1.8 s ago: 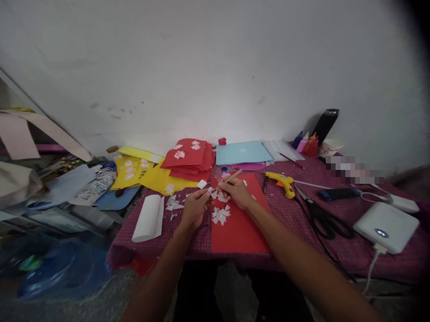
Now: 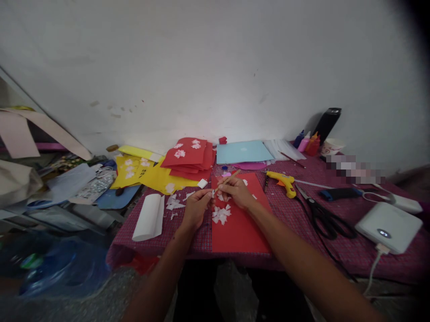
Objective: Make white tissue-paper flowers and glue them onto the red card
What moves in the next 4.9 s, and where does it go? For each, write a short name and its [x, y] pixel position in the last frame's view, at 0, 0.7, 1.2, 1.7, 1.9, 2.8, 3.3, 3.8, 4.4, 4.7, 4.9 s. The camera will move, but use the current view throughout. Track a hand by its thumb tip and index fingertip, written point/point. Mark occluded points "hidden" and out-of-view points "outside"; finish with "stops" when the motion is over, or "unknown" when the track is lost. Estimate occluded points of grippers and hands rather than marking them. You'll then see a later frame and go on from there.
thin wooden stick: [228, 181] [227, 182] [236, 176] [236, 176] [236, 176] [236, 176] [230, 181] [227, 183] stops
white tissue-paper piece: hidden hidden hidden hidden hidden [196, 200] [207, 195] stops
left hand: [213, 194]/[213, 192] [214, 195]/[215, 192] [213, 200]/[217, 199] [202, 204]/[207, 201] [187, 201]/[189, 197] [196, 198]/[194, 199] [207, 194]/[204, 190] [206, 194]/[204, 190] [209, 195]/[204, 188] stops
right hand: [219, 186]/[220, 187] [218, 184]/[220, 192] [227, 176]/[229, 183] [226, 176]/[229, 184] [226, 177]/[229, 183] [226, 176]/[229, 184] [220, 184]/[222, 189] [218, 185]/[220, 192] [219, 185]/[221, 188] [219, 187]/[219, 188] [218, 189]/[218, 188]

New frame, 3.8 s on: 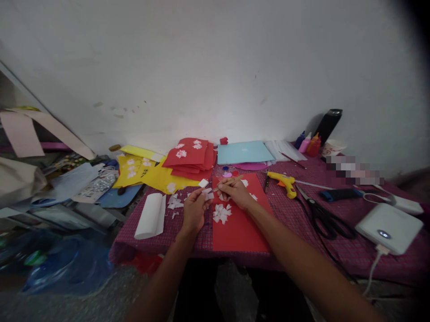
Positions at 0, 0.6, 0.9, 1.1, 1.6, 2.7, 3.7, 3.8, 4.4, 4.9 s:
white tissue-paper piece: [208, 194] [209, 193] [210, 194] [210, 194] [211, 196] [214, 197] [215, 211] hidden hidden hidden
left hand: [207, 193]/[205, 190] [210, 195]/[205, 188] [211, 194]/[206, 189] [211, 195]/[206, 190] [214, 196]/[210, 191] [216, 198]/[212, 194] [211, 219]/[216, 210] [201, 213]/[205, 207] [196, 203]/[197, 200] [194, 200]/[195, 192]
right hand: [219, 185]/[221, 191] [220, 185]/[222, 188] [220, 187]/[220, 188] [219, 189]/[219, 188] [218, 190]/[217, 189] [218, 188]/[220, 192] [225, 179]/[228, 186] stops

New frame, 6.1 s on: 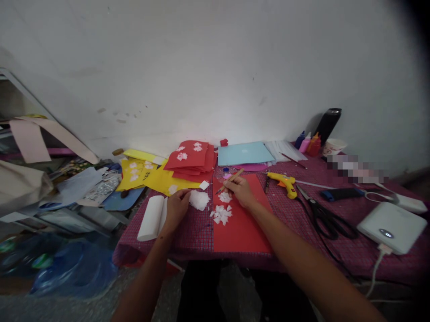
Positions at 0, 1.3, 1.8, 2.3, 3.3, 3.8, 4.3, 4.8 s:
white tissue-paper piece: [193, 193] [196, 191] [208, 188] [212, 190] stops
left hand: [190, 193]/[191, 192] [193, 188]/[193, 189] [206, 185]/[204, 187] [211, 187]/[209, 188] [215, 191]/[211, 187] stops

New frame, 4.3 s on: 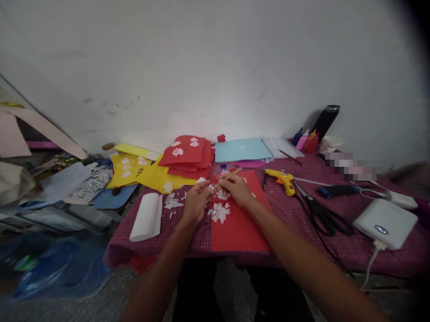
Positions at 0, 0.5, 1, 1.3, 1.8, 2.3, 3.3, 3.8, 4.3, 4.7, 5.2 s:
white tissue-paper piece: [211, 188] [212, 189] [213, 190] [212, 190] [214, 189] [211, 191] [213, 216] hidden hidden hidden hidden
white tissue-paper piece: hidden hidden hidden hidden hidden hidden hidden hidden [194, 195] [206, 183] [209, 185]
left hand: [213, 188]/[209, 183] [215, 189]/[212, 184] [215, 189]/[212, 185] [214, 189]/[211, 185] [216, 190]/[214, 187] [213, 192]/[210, 189] [205, 226]/[217, 216] [190, 204]/[189, 195] [193, 196]/[194, 195] [208, 183]/[204, 184] [213, 186]/[212, 185]
right hand: [220, 181]/[220, 181] [219, 182]/[221, 185] [219, 182]/[221, 187] [219, 183]/[220, 184] [219, 181]/[222, 186] [224, 175]/[225, 183] stops

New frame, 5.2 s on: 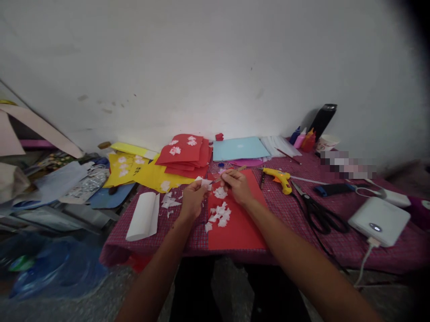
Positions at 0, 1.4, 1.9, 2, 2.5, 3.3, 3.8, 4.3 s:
left hand: [210, 185]/[209, 183] [211, 187]/[212, 183] [214, 188]/[215, 186] stops
right hand: [223, 174]/[224, 179] [218, 176]/[219, 180] [219, 179]/[218, 178] [218, 179]/[219, 182] [219, 181]/[218, 180] [218, 182]/[217, 182] [217, 180]/[218, 185] [223, 174]/[223, 180]

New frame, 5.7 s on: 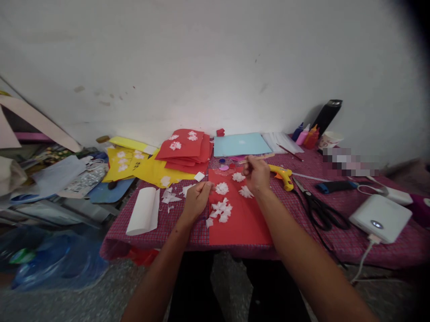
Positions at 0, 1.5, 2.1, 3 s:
thin wooden stick: [255, 159] [250, 162] [249, 162] [240, 166]
pile of white tissue petals: [221, 211] [200, 219] [193, 216] [192, 216]
left hand: [211, 184]/[216, 187] [206, 221]/[209, 222] [196, 227]/[202, 210] [186, 234]/[187, 229]
right hand: [249, 157]/[247, 160] [243, 159]/[242, 163] [242, 161]/[242, 166] [236, 162]/[236, 167]

